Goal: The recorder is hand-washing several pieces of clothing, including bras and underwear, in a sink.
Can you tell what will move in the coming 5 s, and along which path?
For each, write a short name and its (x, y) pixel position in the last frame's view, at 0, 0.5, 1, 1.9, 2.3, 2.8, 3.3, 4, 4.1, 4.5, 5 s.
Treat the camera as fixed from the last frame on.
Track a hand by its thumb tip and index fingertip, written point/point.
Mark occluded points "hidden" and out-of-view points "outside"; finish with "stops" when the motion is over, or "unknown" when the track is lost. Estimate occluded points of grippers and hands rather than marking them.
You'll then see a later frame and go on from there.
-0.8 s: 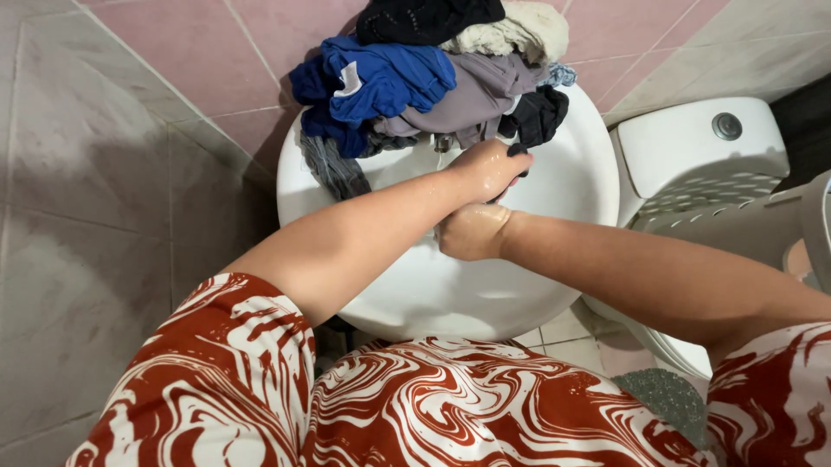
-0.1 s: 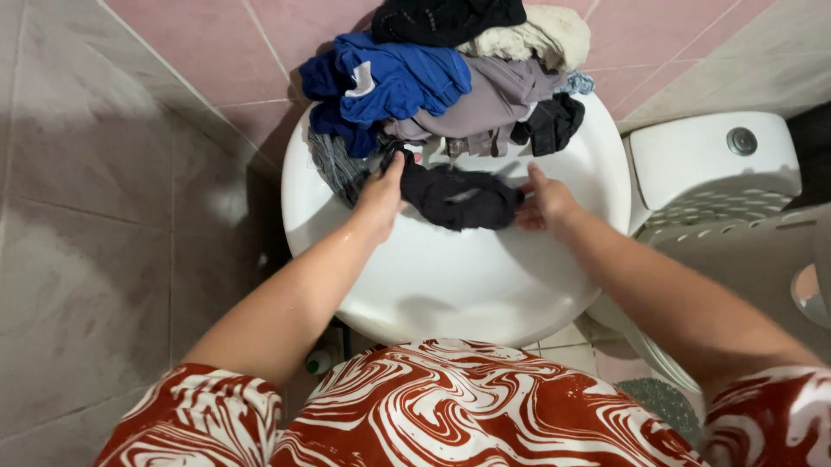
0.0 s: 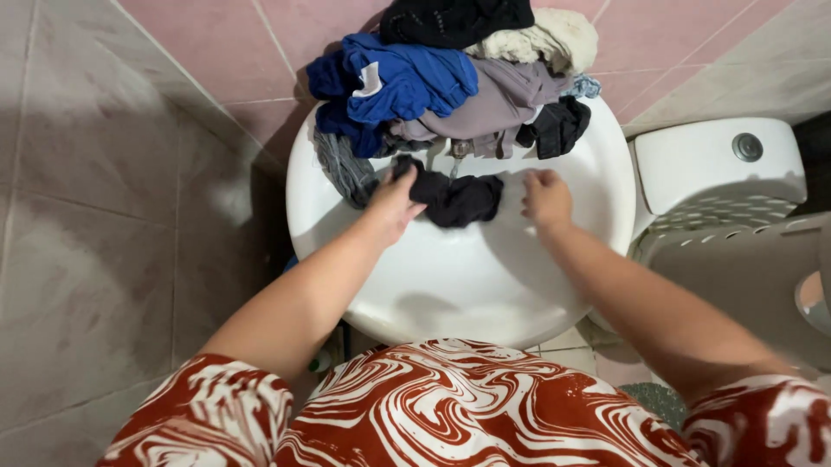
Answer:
black underwear: (452, 197) (448, 225) (441, 237) (446, 207) (447, 214) (446, 207) (457, 211) (495, 200) (497, 185) (456, 220) (450, 222)
left hand: (411, 168)/(410, 166) (419, 227)/(424, 210) (435, 216)/(427, 193) (434, 180)/(420, 159) (468, 184)/(468, 172) (438, 174)/(440, 163) (435, 200)/(431, 201) (467, 224)/(462, 201) (459, 210)/(462, 180) (465, 179)/(464, 172) (461, 171)/(453, 160)
right hand: (526, 175)/(526, 180) (454, 166)/(449, 162) (444, 183)/(420, 190) (485, 169)/(468, 190) (469, 208)/(461, 182) (479, 170)/(471, 168) (499, 163)/(477, 162) (535, 181)/(505, 175) (559, 156)/(532, 132) (499, 200)/(491, 175) (479, 193)/(472, 169)

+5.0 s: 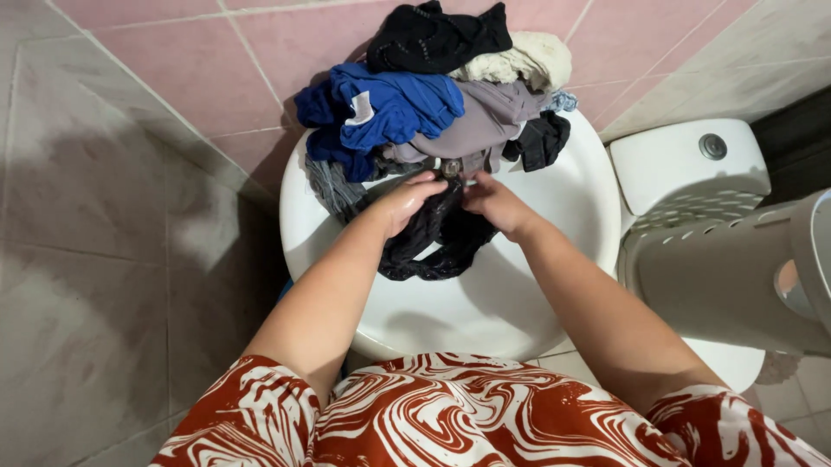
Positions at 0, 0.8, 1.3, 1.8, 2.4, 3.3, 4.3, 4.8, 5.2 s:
black underwear: (439, 233) (437, 232) (441, 231) (445, 230) (454, 226) (489, 190) (464, 226) (447, 244) (437, 234)
left hand: (446, 184)/(438, 173) (426, 187)/(417, 189) (430, 195)/(424, 183) (444, 186)/(447, 191) (450, 237)/(434, 186) (454, 211)/(449, 164) (453, 186)/(473, 194) (496, 238)/(475, 248) (487, 234)/(475, 239)
right hand: (465, 205)/(457, 181) (447, 197)/(440, 191) (454, 183)/(448, 185) (473, 188)/(470, 191) (448, 192)/(446, 186) (606, 150)/(580, 158) (467, 218)/(482, 211) (391, 322)/(407, 294) (398, 295)/(379, 281)

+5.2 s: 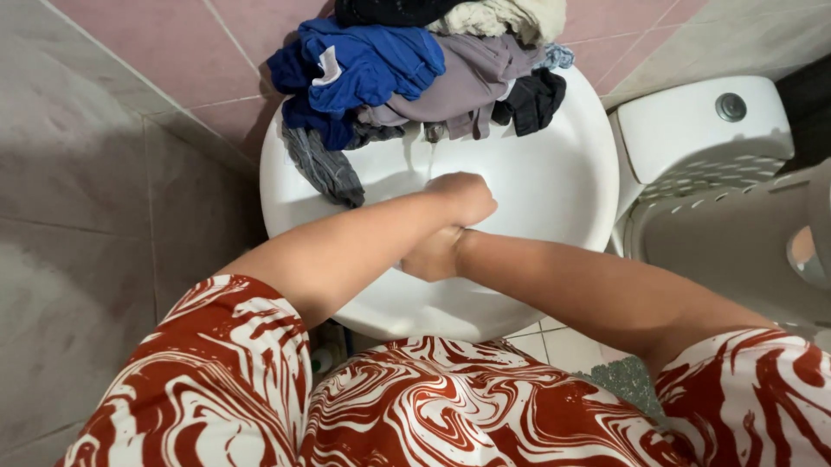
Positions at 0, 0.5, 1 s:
black underwear: (438, 205) (426, 193) (372, 209)
left hand: (488, 203)/(476, 209) (405, 173)/(413, 168) (355, 186)/(360, 167)
right hand: (400, 266)/(381, 254) (468, 213)/(457, 187) (437, 140)/(432, 143)

